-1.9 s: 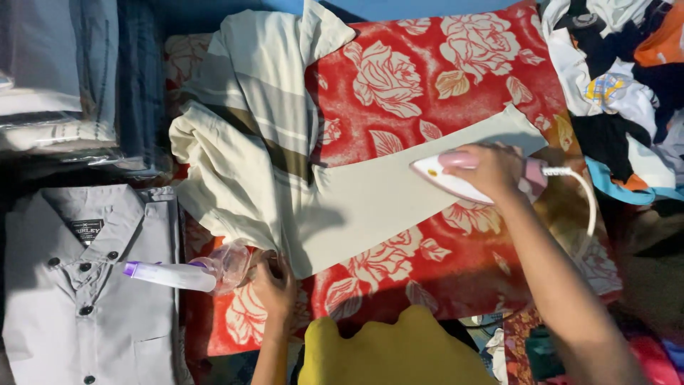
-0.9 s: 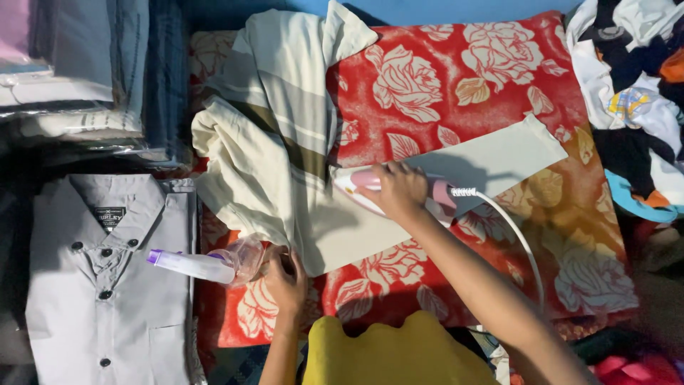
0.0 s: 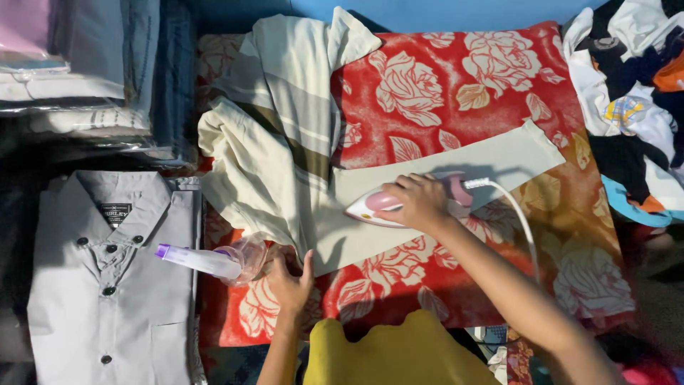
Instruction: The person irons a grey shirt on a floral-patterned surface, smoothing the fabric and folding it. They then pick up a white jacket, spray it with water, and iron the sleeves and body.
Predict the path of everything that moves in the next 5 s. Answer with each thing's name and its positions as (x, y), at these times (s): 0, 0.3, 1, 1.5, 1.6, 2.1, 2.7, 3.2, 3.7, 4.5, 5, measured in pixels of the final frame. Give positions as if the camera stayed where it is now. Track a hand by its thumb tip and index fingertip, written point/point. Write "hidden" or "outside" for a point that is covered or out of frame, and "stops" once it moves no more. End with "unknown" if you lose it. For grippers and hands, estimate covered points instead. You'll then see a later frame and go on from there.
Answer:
pink and white clothes iron: (408, 203) (373, 201) (372, 220) (486, 178) (523, 167) (556, 160) (517, 162) (488, 168) (439, 164) (394, 182) (387, 223)
left hand: (313, 251)/(294, 252) (305, 254)/(291, 254) (285, 258)/(290, 253) (345, 237)/(336, 223) (375, 227)/(360, 201) (399, 225)/(376, 192) (400, 224)/(377, 192) (400, 225)/(375, 192) (385, 244)/(364, 216) (317, 262)/(297, 263) (313, 260)/(293, 264)
right hand: (375, 209)/(384, 187) (341, 224)/(348, 196) (337, 242)/(346, 217) (462, 185)/(469, 163) (496, 159)/(515, 143) (534, 141)/(559, 132) (497, 169)/(508, 149) (466, 173)/(477, 155) (412, 169)/(422, 148) (361, 181)/(376, 160) (364, 245)/(367, 215)

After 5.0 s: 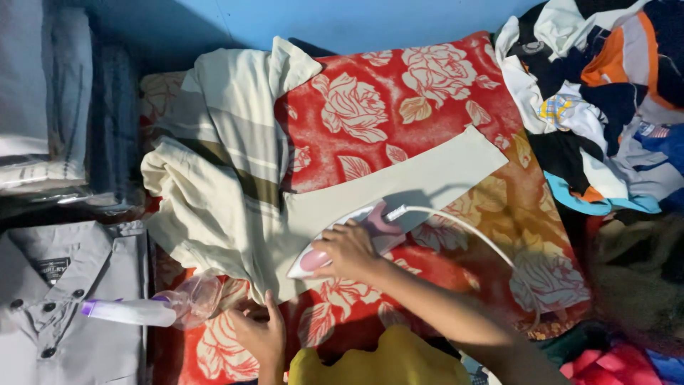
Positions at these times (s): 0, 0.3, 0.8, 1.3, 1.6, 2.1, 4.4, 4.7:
pink and white clothes iron: (344, 245) (467, 167) (566, 201) stops
cream long-sleeved top with olive and grey stripes: (267, 188) (267, 188) (272, 187) (258, 72) (421, 43) (406, 109) (380, 121) (385, 130)
left hand: (268, 296)/(248, 302) (265, 298)/(264, 310) (251, 286)/(253, 289) outside (538, 29)/(521, 27) (364, 263)/(337, 254) unknown
right hand: (317, 273)/(318, 242) (435, 158)/(452, 147) (469, 211)/(471, 173) (387, 245)/(376, 240) (419, 267)/(407, 263) (473, 134)/(479, 127) (426, 95)/(435, 79) (458, 125)/(469, 98)

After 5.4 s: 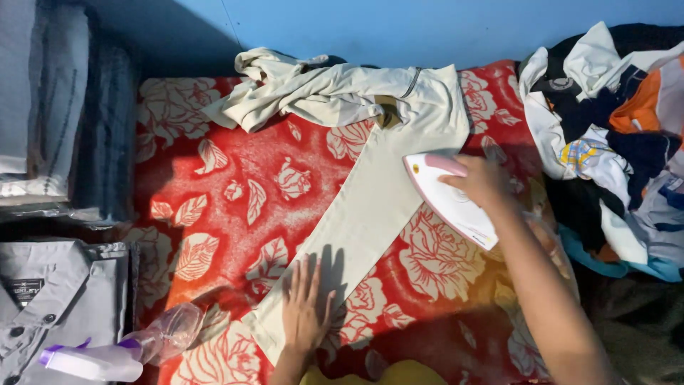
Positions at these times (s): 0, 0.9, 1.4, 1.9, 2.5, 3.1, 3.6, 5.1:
pink and white clothes iron: (454, 198) (445, 199) (405, 170) (394, 165) (389, 190) (352, 222) (337, 238) (278, 320)
left hand: (334, 290)/(317, 259) (342, 297)/(320, 262) (342, 298)/(320, 264) (342, 298)/(312, 264) (328, 291)/(303, 263) (289, 325)/(263, 298) (289, 339)/(250, 312) (243, 348)/(233, 327)
right hand: (442, 181)/(456, 159) (438, 195)/(442, 167) (387, 152)/(400, 139) (374, 149)/(388, 143) (366, 190)/(373, 175) (326, 213)/(318, 210) (308, 234)/(336, 225) (255, 313)/(259, 285)

